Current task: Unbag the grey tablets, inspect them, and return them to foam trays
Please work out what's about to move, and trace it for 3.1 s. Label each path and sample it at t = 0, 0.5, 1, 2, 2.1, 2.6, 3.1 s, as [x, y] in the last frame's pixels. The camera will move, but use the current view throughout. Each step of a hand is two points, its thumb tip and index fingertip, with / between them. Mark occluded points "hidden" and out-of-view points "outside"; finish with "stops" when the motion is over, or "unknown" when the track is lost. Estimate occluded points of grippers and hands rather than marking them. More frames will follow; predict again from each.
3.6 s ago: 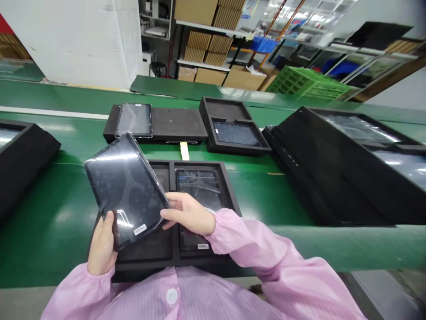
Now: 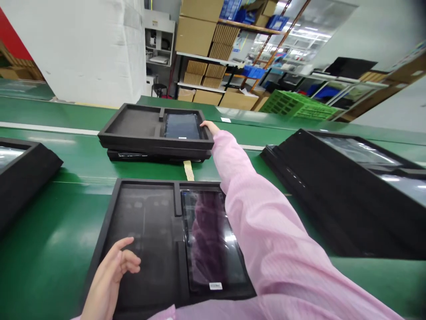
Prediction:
grey tablet in clear film: [182, 126] [202, 125] [250, 157] [248, 168] stops
black two-slot foam tray: [157, 125] [177, 125] [242, 150] [242, 157] stops
black foam tray: [156, 146] [143, 140] [143, 140] [157, 125] [160, 130] [159, 134] [162, 140]
left hand: [122, 247]/[129, 240] [122, 248]/[130, 241] [127, 250]/[132, 242] [125, 245]/[132, 241] [125, 245]/[132, 241] [129, 249]/[137, 240] [162, 313]/[170, 276]
right hand: [199, 121]/[200, 123] [233, 121]/[232, 124] [252, 156]/[253, 157] [189, 151]/[186, 144] [193, 154]/[189, 148] [189, 156]/[185, 151] [223, 193]/[228, 179]

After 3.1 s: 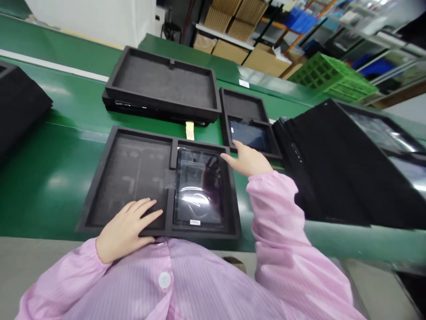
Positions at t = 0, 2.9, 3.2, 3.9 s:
grey tablet in clear film: [250, 136] [123, 171] [104, 178] [117, 175]
grey tablet in clear film: [199, 188] [199, 188] [199, 188] [188, 173]
left hand: [151, 233]/[160, 211] [99, 199]/[102, 190] [86, 191]/[89, 189] [165, 198]/[150, 177]
right hand: [221, 154]/[231, 142] [176, 146]/[174, 127] [193, 152]/[193, 155] [194, 141]/[205, 138]

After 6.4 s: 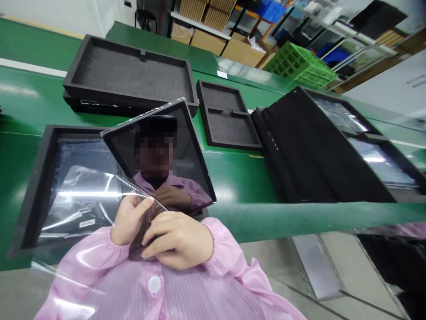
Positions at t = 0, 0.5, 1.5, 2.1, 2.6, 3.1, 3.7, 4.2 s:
grey tablet in clear film: [163, 160] [175, 167] hidden [174, 167] [156, 150] [170, 160] [165, 162] [186, 163]
clear screen film: [93, 222] [139, 241] [180, 202] [173, 165] hidden hidden hidden hidden
right hand: [155, 251]/[146, 261] [201, 243]/[196, 254] [198, 208]/[201, 210] [203, 199]/[205, 170] [164, 198]/[164, 167] [177, 192]/[170, 179] [174, 183]/[180, 173] [181, 197]/[180, 186]

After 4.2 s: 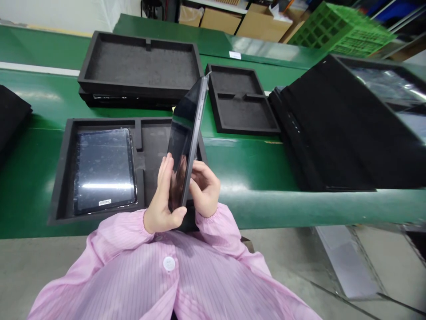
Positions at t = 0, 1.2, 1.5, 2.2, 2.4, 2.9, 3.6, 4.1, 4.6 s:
grey tablet in clear film: [188, 142] [161, 134] [163, 138] [190, 168] [186, 169] [184, 175] [186, 179] [184, 177] [181, 129]
right hand: [185, 176]/[185, 167] [168, 199]/[167, 203] [177, 210]/[170, 206] [194, 160]/[212, 140] [196, 150]/[209, 95] [189, 154]/[195, 91] [198, 142]/[202, 104] [182, 141]/[196, 101] [166, 173]/[188, 156]

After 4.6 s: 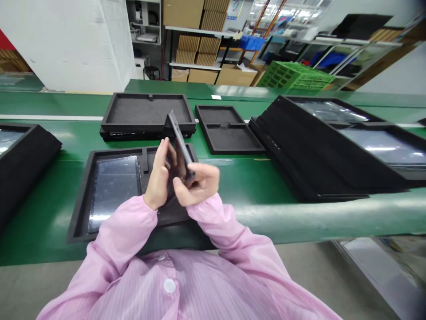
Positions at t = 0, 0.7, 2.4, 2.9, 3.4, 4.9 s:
grey tablet in clear film: [178, 151] [180, 202] [181, 172] [188, 176] [164, 162] [166, 136]
left hand: [159, 166]/[165, 140] [170, 152]/[170, 162] unknown

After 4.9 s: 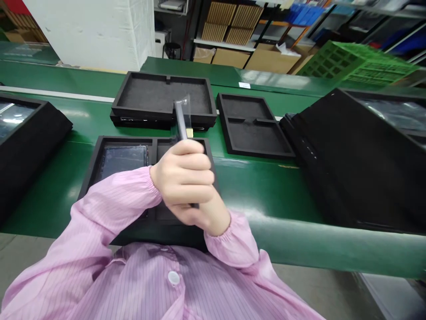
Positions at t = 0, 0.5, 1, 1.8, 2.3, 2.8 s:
grey tablet in clear film: [182, 133] [182, 179] [170, 203] [187, 175] [193, 175] [184, 172]
clear backing film: hidden hidden [166, 205] [180, 173] [117, 194] [150, 163]
left hand: [219, 181]/[199, 181] [146, 120]/[192, 104] [144, 182]/[153, 181] [172, 208]/[171, 189] [171, 210]/[171, 196] [170, 209]/[170, 197]

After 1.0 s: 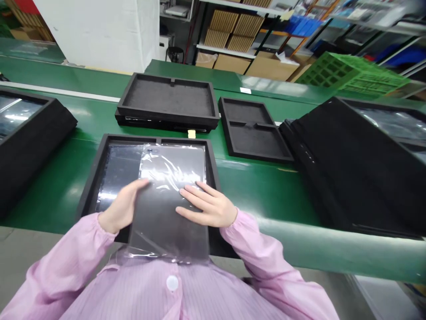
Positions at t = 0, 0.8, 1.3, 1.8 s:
grey tablet in clear film: [171, 203] [188, 176] [195, 176] [186, 173]
clear backing film: [171, 203] [184, 173] [122, 190] [158, 161]
left hand: [150, 179]/[158, 179] [176, 206]/[175, 188] [175, 208]/[175, 194] [174, 207]/[173, 196]
right hand: [187, 206]/[179, 206] [217, 174]/[215, 175] [138, 247]/[141, 246] [171, 196]/[170, 205]

